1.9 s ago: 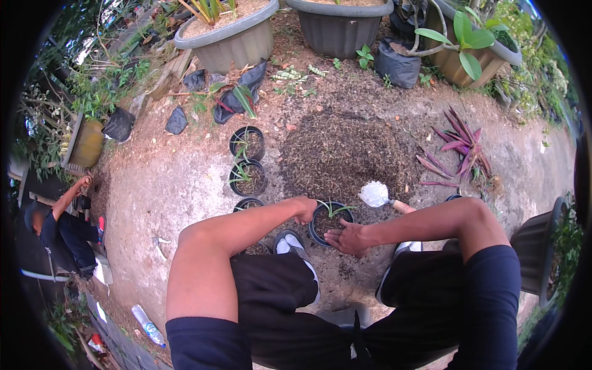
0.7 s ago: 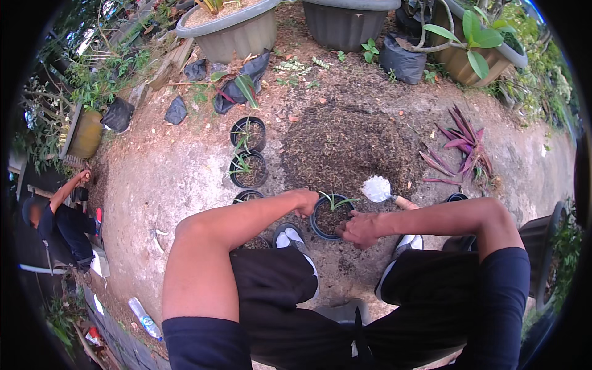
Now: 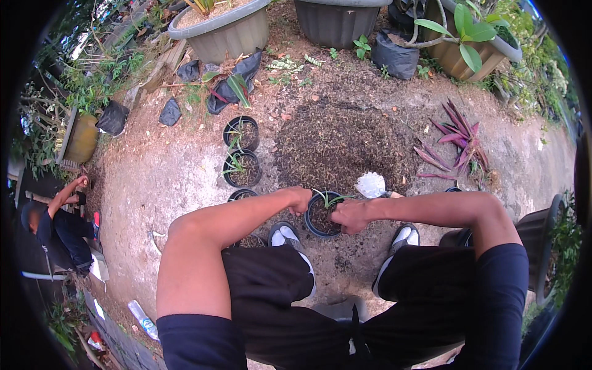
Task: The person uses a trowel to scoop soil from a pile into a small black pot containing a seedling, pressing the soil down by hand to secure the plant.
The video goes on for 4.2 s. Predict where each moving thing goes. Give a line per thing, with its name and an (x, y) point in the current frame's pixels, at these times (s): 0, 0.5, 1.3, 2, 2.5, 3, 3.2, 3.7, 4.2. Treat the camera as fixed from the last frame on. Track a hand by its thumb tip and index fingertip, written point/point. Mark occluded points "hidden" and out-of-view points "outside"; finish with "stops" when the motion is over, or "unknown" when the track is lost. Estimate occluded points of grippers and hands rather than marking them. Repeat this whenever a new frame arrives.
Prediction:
right hand: (347, 233)/(344, 224) (354, 240)/(345, 233) (357, 242)/(341, 231) (356, 230)/(335, 218) (349, 230)/(329, 217) (350, 238)/(330, 222) (350, 245)/(330, 222) (344, 238)/(325, 223) (341, 240)/(323, 220)

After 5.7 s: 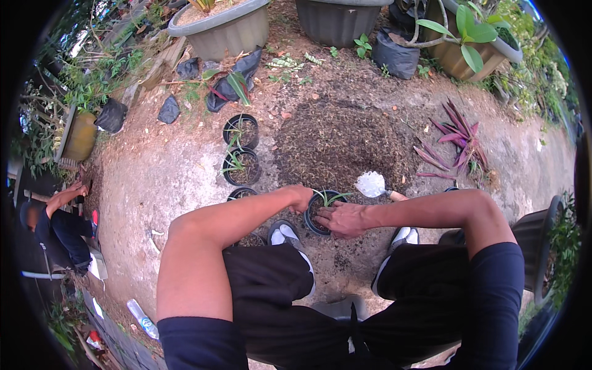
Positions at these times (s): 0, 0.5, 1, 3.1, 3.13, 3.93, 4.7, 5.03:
left hand: (306, 210)/(300, 212) (305, 211)/(302, 206) (301, 207)/(303, 207) (303, 209)/(303, 207) (305, 209)/(304, 207) (313, 205)/(317, 185) (319, 203)/(323, 195) (317, 203)/(321, 195)
right hand: (339, 234)/(316, 215) (334, 230)/(319, 208) (337, 227)/(317, 205) (335, 229)/(320, 210) (335, 229)/(320, 211) (354, 238)/(341, 229) (399, 213)/(408, 196) (391, 205)/(397, 213)

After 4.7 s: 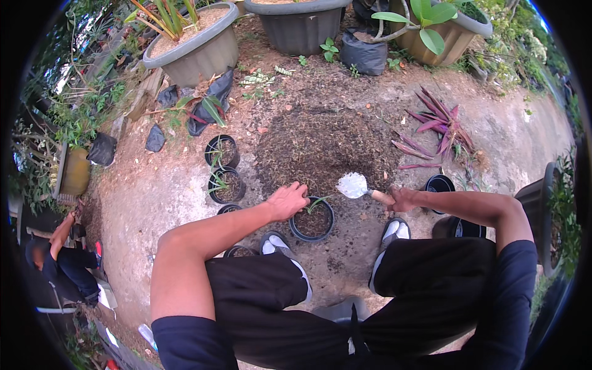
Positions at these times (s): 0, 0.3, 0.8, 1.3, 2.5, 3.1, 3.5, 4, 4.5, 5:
metal trowel with wooden handle: (361, 190) (355, 191) (356, 188) (358, 185) (318, 192) (361, 209) (329, 197) stops
left hand: (298, 212)/(301, 204) (296, 212)/(299, 204) (294, 217)/(297, 214) (294, 219)/(296, 216) (293, 220)/(295, 219) (296, 212)/(300, 209) (284, 216)/(290, 208) (291, 218)/(297, 213) (289, 217)/(297, 209) (294, 215)/(300, 206)
right hand: (381, 209)/(388, 190) (370, 202)/(379, 209) (372, 196)/(381, 193) (383, 186)/(386, 183) (358, 194)/(364, 191) (382, 221)/(388, 222) (363, 201)/(364, 193) (336, 207)/(330, 202) (330, 239)/(311, 215) (331, 245)/(312, 215)

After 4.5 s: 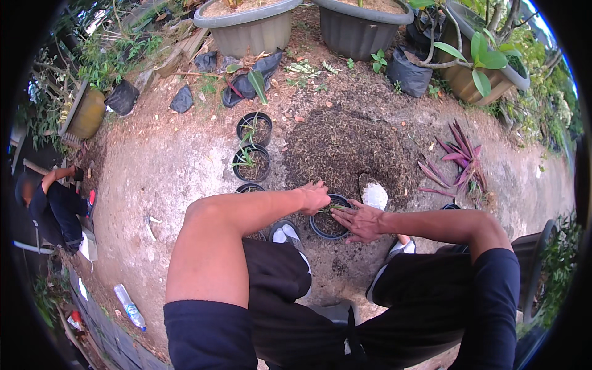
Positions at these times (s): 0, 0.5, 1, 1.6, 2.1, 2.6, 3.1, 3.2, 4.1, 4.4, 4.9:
left hand: (313, 210)/(321, 204) (317, 209)/(324, 202) (317, 212)/(321, 201) (314, 219)/(328, 187) (302, 217)/(304, 205) stops
right hand: (347, 241)/(335, 213) (346, 247)/(335, 213) (351, 244)/(337, 211) (351, 234)/(337, 211) (346, 245)/(333, 217) (353, 226)/(338, 209) (345, 229)/(330, 206) (346, 228)/(330, 206) (344, 229)/(338, 212) (344, 234)/(332, 212) (346, 242)/(334, 215)

